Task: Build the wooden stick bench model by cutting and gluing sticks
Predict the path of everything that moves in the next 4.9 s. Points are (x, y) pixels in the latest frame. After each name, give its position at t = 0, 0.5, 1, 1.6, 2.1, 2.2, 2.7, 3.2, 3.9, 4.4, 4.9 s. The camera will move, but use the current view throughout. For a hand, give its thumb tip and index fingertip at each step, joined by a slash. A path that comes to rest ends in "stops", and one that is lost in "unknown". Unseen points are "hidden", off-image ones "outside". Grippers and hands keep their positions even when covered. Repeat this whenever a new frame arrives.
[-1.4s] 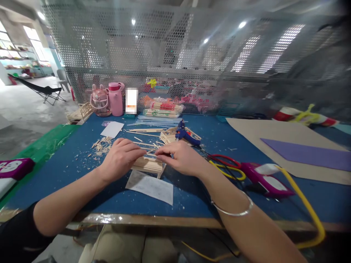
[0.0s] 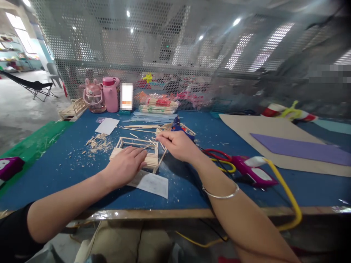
wooden stick bench model: (138, 154) (135, 155) (134, 141) (136, 147) (132, 150) (132, 150) (135, 146) (134, 147) (134, 144) stops
left hand: (145, 161)/(147, 154) (115, 127)/(116, 124) (116, 128)/(115, 127) (124, 134)/(124, 131) (123, 138)/(125, 134) (123, 137)/(126, 134) (119, 131)/(119, 129) (120, 131)/(119, 128) (114, 129)/(115, 129) (113, 143)/(113, 142) (115, 143)/(116, 146)
right hand: (157, 138)/(157, 145) (160, 177)/(160, 170) (155, 154)/(151, 145) (142, 149)/(136, 147) (141, 153)/(131, 151) (141, 154)/(130, 151) (160, 146)/(153, 137) (154, 148)/(151, 146) (149, 154)/(154, 152) stops

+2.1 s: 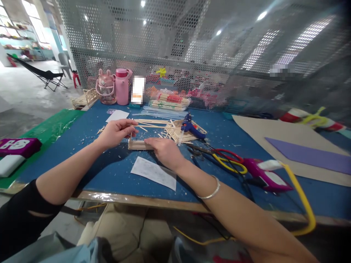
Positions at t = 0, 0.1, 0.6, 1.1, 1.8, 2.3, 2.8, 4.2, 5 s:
wooden stick bench model: (144, 142) (144, 141) (146, 138) (145, 138) (145, 136) (145, 135) (145, 135) (146, 130) (150, 126)
left hand: (137, 128)/(138, 125) (137, 128)/(138, 125) (133, 121)/(132, 120) (133, 122)/(132, 119) (128, 119)/(127, 120) (125, 133)/(125, 132) (128, 133)/(127, 137) (130, 132)/(129, 130) (133, 123)/(134, 108)
right hand: (152, 145)/(141, 142) (151, 146)/(141, 143) (172, 140)/(165, 131) (165, 142)/(162, 139) (160, 147)/(164, 146) (158, 144)/(166, 145) (158, 145)/(165, 145) (161, 130)/(163, 139) (160, 140)/(166, 143)

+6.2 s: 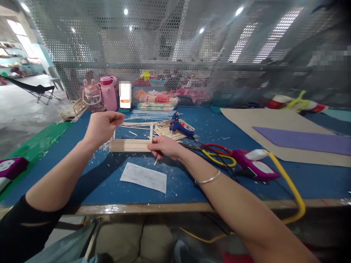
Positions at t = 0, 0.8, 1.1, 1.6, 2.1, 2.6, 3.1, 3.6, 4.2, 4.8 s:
thin wooden stick: hidden hidden hidden hidden hidden hidden (133, 124) (153, 94) (145, 114) (140, 132)
left hand: (121, 120)/(124, 117) (130, 139)/(132, 142) (129, 138)/(132, 142) (133, 139)/(134, 144) (110, 120)/(113, 119) (114, 129)/(116, 129) (121, 134)/(123, 134) (114, 122)/(116, 120) (119, 127)/(119, 130) (120, 130)/(120, 132)
right hand: (145, 147)/(152, 149) (146, 146)/(152, 149) (146, 146)/(152, 149) (147, 146)/(152, 149) (145, 145)/(153, 149) (157, 119)/(160, 130) (137, 127)/(138, 125) (147, 104)/(146, 103) (178, 105)/(178, 107) (160, 132)/(159, 133)

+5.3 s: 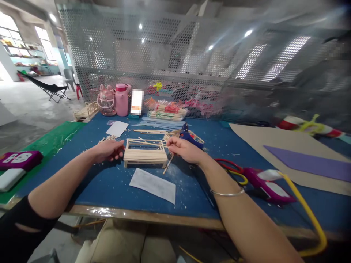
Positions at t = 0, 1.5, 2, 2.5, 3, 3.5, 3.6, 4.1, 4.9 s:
wooden stick bench model: (145, 154) (146, 155) (148, 148) (147, 149) (148, 148) (143, 143) stops
thin wooden stick: (145, 150) (145, 151) (146, 145) (146, 146) (145, 145) (143, 142) (143, 142) (153, 145) (151, 150)
blue-handled cutting pliers: hidden hidden hidden hidden hidden hidden hidden (205, 165) (196, 166)
left hand: (128, 142)/(124, 151) (131, 148)/(126, 152) (131, 142)/(127, 144) (131, 143)/(127, 145) (132, 142)/(127, 144) (122, 137)/(121, 140) (117, 132)/(117, 133) (155, 147)/(155, 153) (153, 151)/(154, 155)
right hand: (167, 148)/(168, 148) (165, 155)/(166, 153) (164, 150)/(168, 146) (166, 150)/(167, 150) (166, 148)/(167, 151) (167, 145)/(165, 148) (165, 145)/(163, 148) (158, 149)/(156, 149) (199, 175)/(200, 181)

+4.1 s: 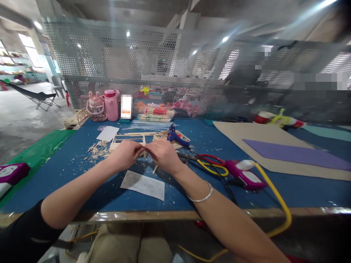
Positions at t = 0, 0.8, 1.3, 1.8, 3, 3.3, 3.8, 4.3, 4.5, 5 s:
thin wooden stick: (141, 147) (140, 152) (142, 153) (134, 140) (128, 145) (128, 145) (124, 145) (132, 151) (138, 150) (136, 140)
blue-handled cutting pliers: (188, 161) (182, 163) (147, 126) (165, 129) (142, 147) (142, 147) (167, 146) (181, 168) stops
left hand: (143, 148)/(144, 154) (141, 152)/(143, 156) (144, 152)/(147, 158) (137, 140)/(138, 145) (134, 142)/(134, 151) (134, 142)/(133, 152) (130, 139)/(134, 143) (141, 154)/(145, 147) (145, 155)/(151, 147) (106, 126)/(108, 132)
right hand: (146, 150)/(145, 150) (185, 171)/(187, 177) (150, 138)/(157, 139) (163, 151)/(155, 128) (153, 159)/(143, 141) (154, 155)/(148, 137) (176, 158)/(163, 142) (178, 173)/(183, 157) (159, 154)/(158, 152) (151, 140)/(150, 144)

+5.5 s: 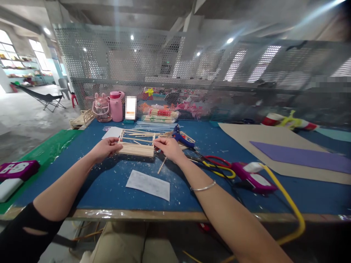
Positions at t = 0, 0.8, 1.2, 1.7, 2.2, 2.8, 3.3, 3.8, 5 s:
left hand: (126, 145)/(124, 142) (127, 144)/(123, 146) (127, 145)/(123, 147) (127, 145)/(123, 146) (122, 144)/(124, 145) (124, 146)/(123, 148) (141, 156)/(144, 142) (143, 158)/(148, 144) (147, 153)/(147, 145)
right hand: (154, 143)/(151, 145) (155, 147)/(152, 149) (162, 150)/(157, 142) (155, 148)/(156, 149) (155, 149)/(157, 149) (155, 149)/(156, 149) (155, 150)/(157, 149) (173, 132)/(173, 136) (213, 166)/(206, 167)

